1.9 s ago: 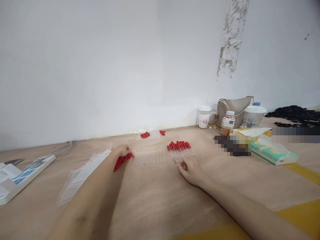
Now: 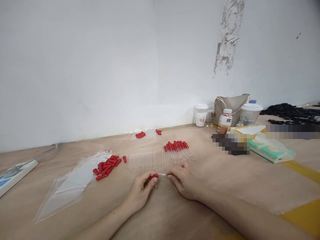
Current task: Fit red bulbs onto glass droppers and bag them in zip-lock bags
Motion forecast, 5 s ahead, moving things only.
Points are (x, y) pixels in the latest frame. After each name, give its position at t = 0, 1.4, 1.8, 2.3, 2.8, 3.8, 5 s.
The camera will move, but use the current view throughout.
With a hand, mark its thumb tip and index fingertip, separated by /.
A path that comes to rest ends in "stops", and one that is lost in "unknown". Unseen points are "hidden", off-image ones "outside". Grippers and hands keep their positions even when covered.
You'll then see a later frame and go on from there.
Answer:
glass dropper tube: (164, 175) (181, 154) (175, 155) hidden hidden hidden hidden
red rubber bulb: (154, 176) (176, 146) (172, 147) hidden hidden hidden hidden
glass dropper tube: hidden (163, 158) (163, 158) (163, 158) (163, 160) (175, 161) (168, 166)
red rubber bulb: (125, 159) (125, 159) (125, 159) (125, 159) (125, 159) (125, 160) (145, 183)
left hand: (157, 178)/(160, 180) (155, 184)/(162, 177) (155, 185)/(162, 178) (156, 184)/(162, 177) (155, 184)/(161, 176) (125, 160)/(126, 164) (148, 182)/(151, 183)
right hand: (171, 175)/(168, 179) (182, 158)/(183, 164) (177, 150)/(180, 156) (168, 156)/(170, 160) (164, 155)/(166, 155) (179, 164)/(181, 167) (177, 169)/(172, 167)

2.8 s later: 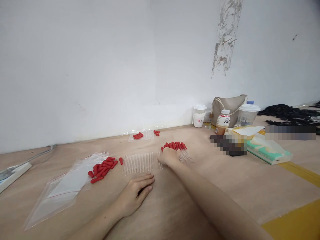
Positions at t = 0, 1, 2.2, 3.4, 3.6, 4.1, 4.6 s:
glass dropper tube: (160, 162) (172, 163) (165, 168) (158, 181) (156, 183) (156, 182) (172, 158)
red rubber bulb: (121, 161) (122, 162) (141, 186) (149, 185) (147, 187) (148, 184) (164, 150)
left hand: (151, 187)/(158, 179) (121, 161)/(122, 166) (144, 184)/(147, 186) (153, 185)/(155, 190) (153, 186)/(153, 191) (153, 184)/(154, 186) (148, 183)/(151, 178)
right hand: (162, 156)/(164, 156) (176, 166)/(179, 169) (174, 171)/(169, 169) (167, 179)/(163, 184) (166, 180)/(165, 186) (164, 182)/(163, 186) (177, 161)/(178, 168)

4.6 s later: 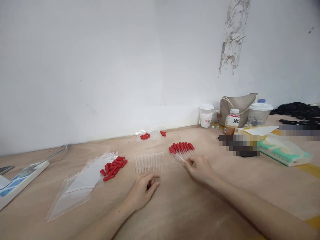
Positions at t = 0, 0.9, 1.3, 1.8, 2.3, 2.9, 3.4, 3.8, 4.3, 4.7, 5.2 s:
glass dropper tube: (181, 158) (175, 156) hidden hidden hidden hidden hidden hidden hidden hidden hidden
glass dropper tube: hidden hidden (163, 162) (163, 162) (168, 172) (170, 173) (172, 169) (172, 166) (170, 173) (171, 177) (170, 181)
red rubber bulb: hidden hidden hidden hidden hidden (119, 157) (127, 158) (159, 174) (159, 174) (162, 180) (160, 184)
left hand: (158, 182)/(160, 178) (158, 183)/(161, 182) (158, 182)/(161, 182) (159, 182)/(161, 182) (145, 167)/(144, 171) (126, 158)/(125, 160) (133, 157)/(133, 156) (163, 175)/(164, 180) (164, 177)/(164, 182) (166, 181)/(166, 189) (166, 184)/(162, 192)
right hand: (186, 162)/(187, 168) (173, 156)/(179, 164) (168, 161)/(170, 163) (165, 159)/(167, 162) (178, 172)/(174, 172) (180, 172)/(174, 174) (182, 170)/(176, 171) (180, 169)/(176, 170) (177, 173)/(176, 177) (178, 174)/(175, 179) (177, 179)/(177, 185)

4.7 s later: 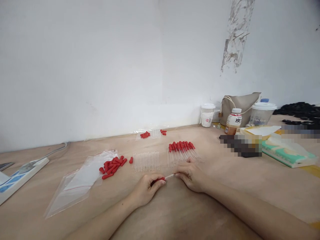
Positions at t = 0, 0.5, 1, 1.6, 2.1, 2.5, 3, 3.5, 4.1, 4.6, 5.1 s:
glass dropper tube: (170, 176) (169, 179) (173, 175) (174, 156) hidden hidden hidden hidden hidden hidden hidden
red rubber bulb: (162, 179) (159, 183) (164, 177) (171, 148) hidden hidden hidden hidden hidden hidden hidden
glass dropper tube: hidden hidden hidden hidden (159, 161) (163, 159) (172, 162) (171, 162) (167, 169) (165, 172) (165, 177)
red rubber bulb: (131, 160) (131, 160) (131, 160) (131, 160) (131, 160) (131, 160) (131, 160) (139, 159) (151, 177) (156, 172) (155, 181)
left hand: (165, 179)/(165, 187) (165, 183)/(162, 191) (164, 179)/(167, 175) (163, 181)/(164, 182) (163, 181)/(165, 181) (164, 182)/(166, 183) (132, 159)/(127, 162) (135, 162)/(136, 163) (153, 177)/(153, 179) (156, 174)/(160, 174) (160, 181)/(163, 183)
right hand: (178, 173)/(175, 177) (176, 178)/(176, 184) (184, 175)/(179, 175) (175, 151)/(177, 158) (172, 153)/(174, 156) (166, 156)/(168, 158) (174, 164)/(176, 167) (177, 165)/(173, 166) (175, 169)/(171, 171) (173, 174)/(168, 176) (173, 174)/(168, 178)

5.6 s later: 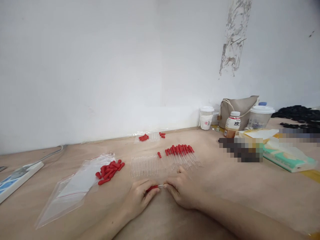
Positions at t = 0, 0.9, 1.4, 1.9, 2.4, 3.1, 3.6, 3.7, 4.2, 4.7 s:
glass dropper tube: (162, 185) (171, 159) hidden hidden hidden hidden hidden hidden hidden hidden
red rubber bulb: (153, 189) (167, 152) hidden hidden hidden hidden hidden hidden hidden hidden
glass dropper tube: hidden hidden (156, 163) (159, 163) (164, 162) (158, 173) (159, 178) (159, 179) stops
red rubber bulb: hidden hidden hidden (122, 164) (143, 172) (149, 175) (150, 181) (150, 182) (148, 186) (149, 183)
left hand: (158, 189)/(161, 189) (156, 192)/(164, 182) (153, 182)/(157, 180) (125, 163)/(123, 164) (143, 170)/(146, 167) (150, 176)/(154, 177) (153, 181)/(156, 185) (153, 183)/(157, 187) (154, 184)/(156, 190) (152, 184)/(156, 180)
right hand: (167, 186)/(168, 192) (171, 155)/(175, 159) (160, 160)/(163, 162) (162, 158)/(164, 161) (172, 166)/(165, 165) (166, 174)/(163, 178) (167, 175)/(163, 180) (167, 175)/(163, 180) (166, 179)/(167, 186) (166, 181)/(166, 185)

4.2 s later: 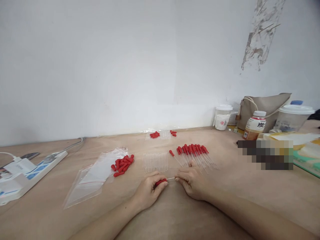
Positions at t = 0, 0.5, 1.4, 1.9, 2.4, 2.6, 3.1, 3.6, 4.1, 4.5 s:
glass dropper tube: (171, 179) (170, 179) (179, 159) hidden hidden hidden hidden hidden hidden hidden
red rubber bulb: (161, 182) (161, 179) (176, 152) hidden hidden hidden hidden hidden hidden hidden
glass dropper tube: hidden hidden hidden (166, 162) (167, 161) (172, 159) (183, 158) (184, 157) (185, 158) (180, 160)
pile of red rubber bulbs: (122, 165) (122, 165) (122, 165) (122, 165) (125, 161) (129, 162) (138, 163) stops
stack of clear zip-lock bags: (94, 177) (94, 177) (94, 177) (94, 177) (94, 177) (91, 177) (101, 180) stops
left hand: (167, 181)/(168, 187) (164, 181)/(169, 177) (161, 182)/(164, 182) (162, 182)/(164, 183) (130, 160)/(128, 154) (134, 162)/(136, 158) (144, 162)/(143, 157) (147, 166)/(145, 157) (146, 163)/(147, 162) (145, 162)/(151, 154)
right hand: (178, 178)/(179, 185) (178, 180)/(179, 183) (178, 157)/(184, 165) (168, 159)/(171, 159) (167, 159)/(169, 159) (172, 156)/(174, 161) (187, 163)/(188, 167) (188, 163)/(189, 166) (189, 162)/(189, 166) (187, 165)/(183, 164)

